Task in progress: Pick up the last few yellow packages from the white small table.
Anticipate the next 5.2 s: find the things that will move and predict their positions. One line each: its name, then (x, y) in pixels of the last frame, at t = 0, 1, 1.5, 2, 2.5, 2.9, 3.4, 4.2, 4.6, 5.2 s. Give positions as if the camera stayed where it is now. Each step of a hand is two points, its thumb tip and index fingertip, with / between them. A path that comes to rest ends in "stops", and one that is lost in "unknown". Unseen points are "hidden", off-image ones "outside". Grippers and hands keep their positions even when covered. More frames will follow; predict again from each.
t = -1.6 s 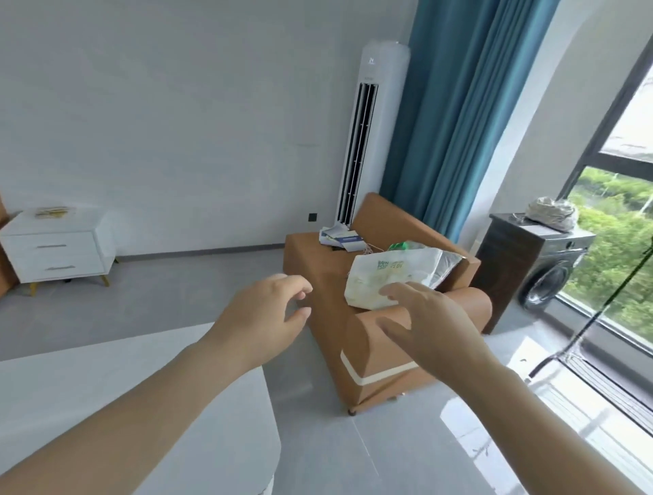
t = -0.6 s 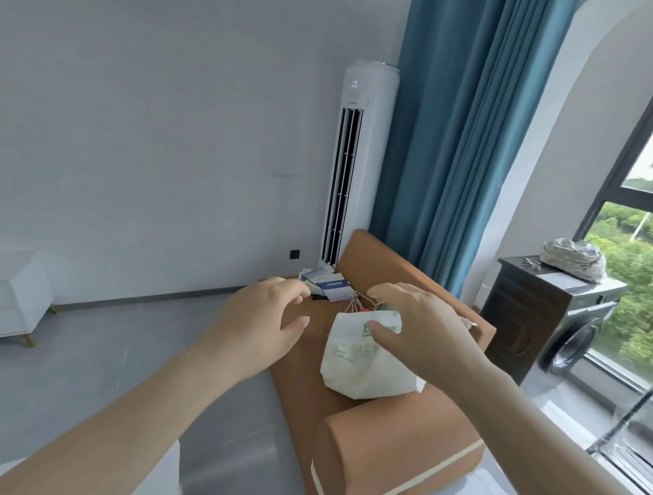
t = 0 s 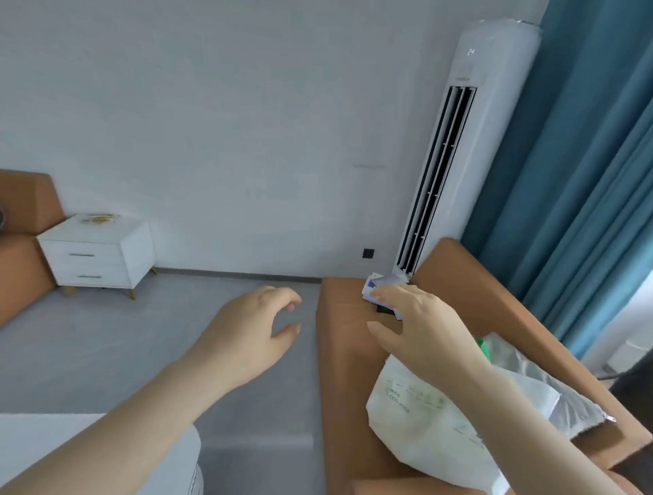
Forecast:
left hand: (298, 322)/(302, 299) (233, 193)/(232, 185) (196, 181)/(193, 176) (138, 164)/(136, 159) (113, 151)/(110, 147) (95, 150)/(93, 147) (59, 150)/(59, 148) (63, 167)/(64, 167) (67, 183)/(69, 185) (89, 210)/(91, 204)
right hand: (373, 318)/(368, 291) (262, 194)/(260, 185) (219, 176)/(216, 170) (162, 162)/(159, 157) (137, 153)/(135, 149) (119, 151)/(117, 148) (91, 158)/(91, 157) (94, 172)/(96, 173) (95, 184)/(97, 186) (102, 207)/(105, 208)

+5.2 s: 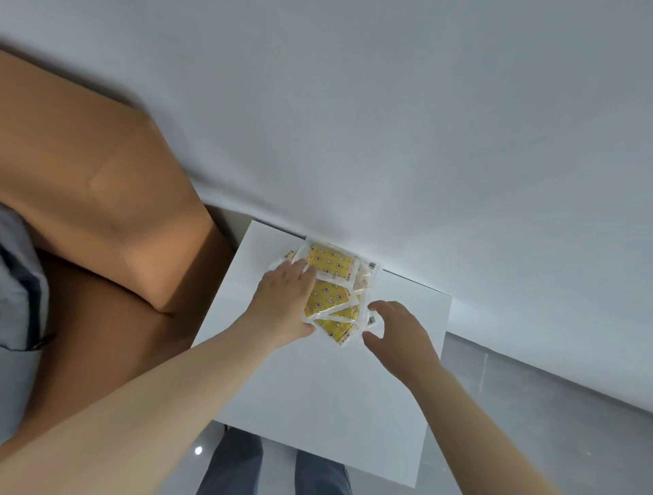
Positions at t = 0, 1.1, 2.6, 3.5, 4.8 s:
bunch of yellow snack packets: (325, 283) (338, 276) (243, 344) (228, 351) (215, 368)
bunch of yellow snack packets: hidden hidden (304, 281) (288, 327) (271, 364)
left hand: (319, 324)/(315, 263) (327, 282)/(337, 267) (229, 340)/(228, 329) (212, 352)/(206, 344) (198, 362)/(191, 358)
right hand: (366, 328)/(365, 302) (376, 332)/(376, 309) (280, 308)/(293, 260) (303, 329)/(295, 317) (265, 375)/(278, 359)

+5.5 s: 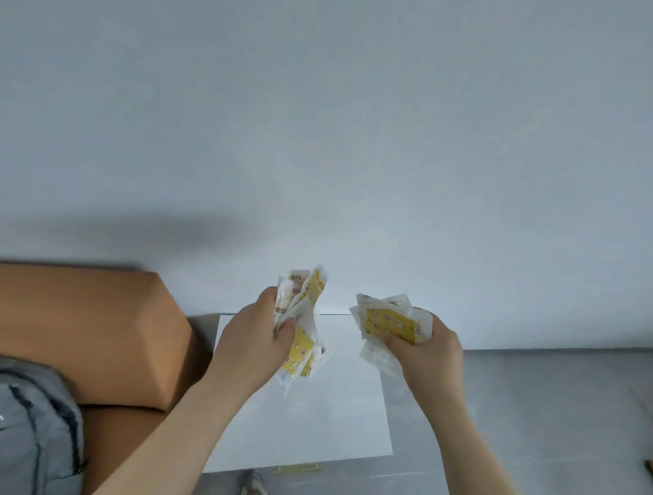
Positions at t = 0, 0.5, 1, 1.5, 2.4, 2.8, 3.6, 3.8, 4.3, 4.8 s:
bunch of yellow snack packets: (301, 325) outside hidden hidden hidden hidden hidden hidden hidden hidden
bunch of yellow snack packets: (389, 327) outside hidden hidden hidden hidden hidden hidden hidden hidden
left hand: (290, 315)/(284, 311) outside unknown
right hand: (385, 334)/(392, 324) outside unknown

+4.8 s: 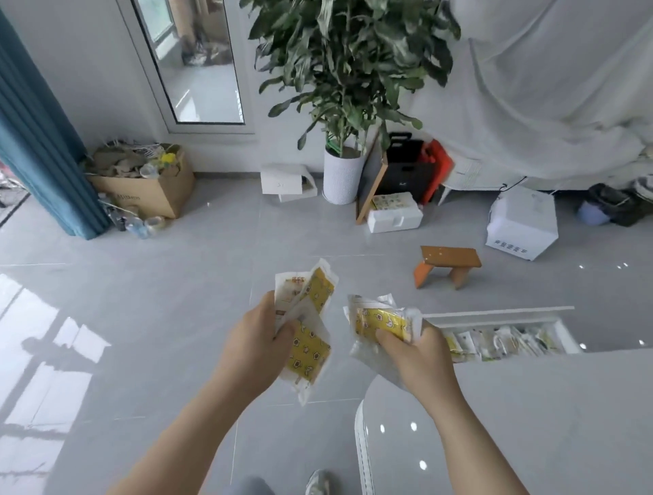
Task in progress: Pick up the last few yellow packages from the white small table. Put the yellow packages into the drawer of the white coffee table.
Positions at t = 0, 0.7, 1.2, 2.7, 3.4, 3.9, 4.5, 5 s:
bunch of yellow snack packets: (306, 327) (357, 201) (421, 171) (551, 218) (537, 287) (513, 309) (508, 325) (493, 341)
bunch of yellow snack packets: (380, 330) (399, 231) (443, 210) (536, 255) (490, 312) (465, 329) (463, 336) (462, 336)
left hand: (288, 317)/(291, 307) (350, 194)/(351, 192) (416, 167)/(418, 160) (561, 213)/(574, 217) (548, 286)/(562, 298) (522, 308)/(530, 316) (515, 324)/(523, 331) (498, 333)/(503, 345)
right hand: (381, 331)/(390, 344) (397, 222)/(402, 231) (442, 198)/(447, 211) (535, 249)/(535, 253) (487, 308)/(491, 311) (465, 327)/(468, 331) (459, 331)/(468, 350) (452, 332)/(456, 349)

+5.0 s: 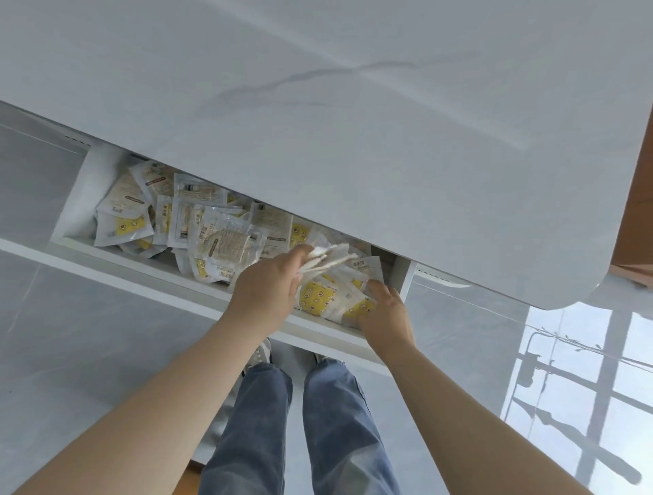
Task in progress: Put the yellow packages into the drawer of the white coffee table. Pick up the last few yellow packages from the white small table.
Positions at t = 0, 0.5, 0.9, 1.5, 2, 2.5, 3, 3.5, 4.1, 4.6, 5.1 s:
bunch of yellow snack packets: (322, 261) (340, 263) (352, 266) (352, 266) (352, 266) hidden hidden hidden hidden hidden hidden
bunch of yellow snack packets: (329, 299) (353, 308) (353, 308) (353, 308) (353, 308) hidden hidden hidden hidden hidden hidden
left hand: (297, 271)/(308, 244) (330, 298)/(342, 268) (318, 296)/(320, 272) (447, 279)/(444, 195) unknown
right hand: (364, 315)/(366, 282) (384, 324)/(392, 294) (379, 325)/(386, 294) (562, 352)/(553, 282) unknown

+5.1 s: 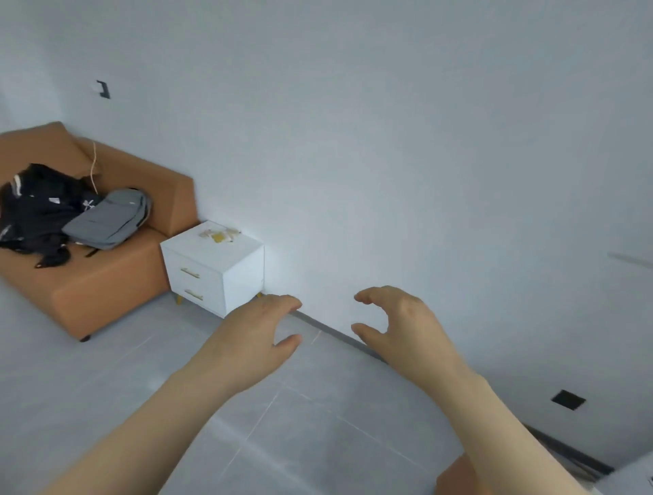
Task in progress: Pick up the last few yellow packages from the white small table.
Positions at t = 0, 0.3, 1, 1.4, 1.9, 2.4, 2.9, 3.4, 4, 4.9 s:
small stack of yellow snack packets: (217, 237) (217, 237) (217, 237) (217, 237) (217, 237) (217, 237) (217, 237) (219, 236) (209, 241) (200, 245)
left hand: (303, 332)/(305, 300) (245, 279)/(245, 255) (195, 211)/(195, 202) (198, 192)/(197, 186) (191, 182)/(192, 180) (200, 186)/(197, 186) (211, 209)/(205, 210) (222, 230)/(206, 222) (212, 235)/(202, 231) (204, 237)/(201, 237)
right hand: (356, 320)/(354, 290) (286, 268)/(283, 250) (228, 210)/(228, 202) (228, 191)/(227, 185) (223, 186)/(225, 184) (228, 190)/(229, 189) (236, 206)/(236, 206) (232, 228)/(233, 225) (226, 236)/(229, 229) (221, 234)/(232, 229)

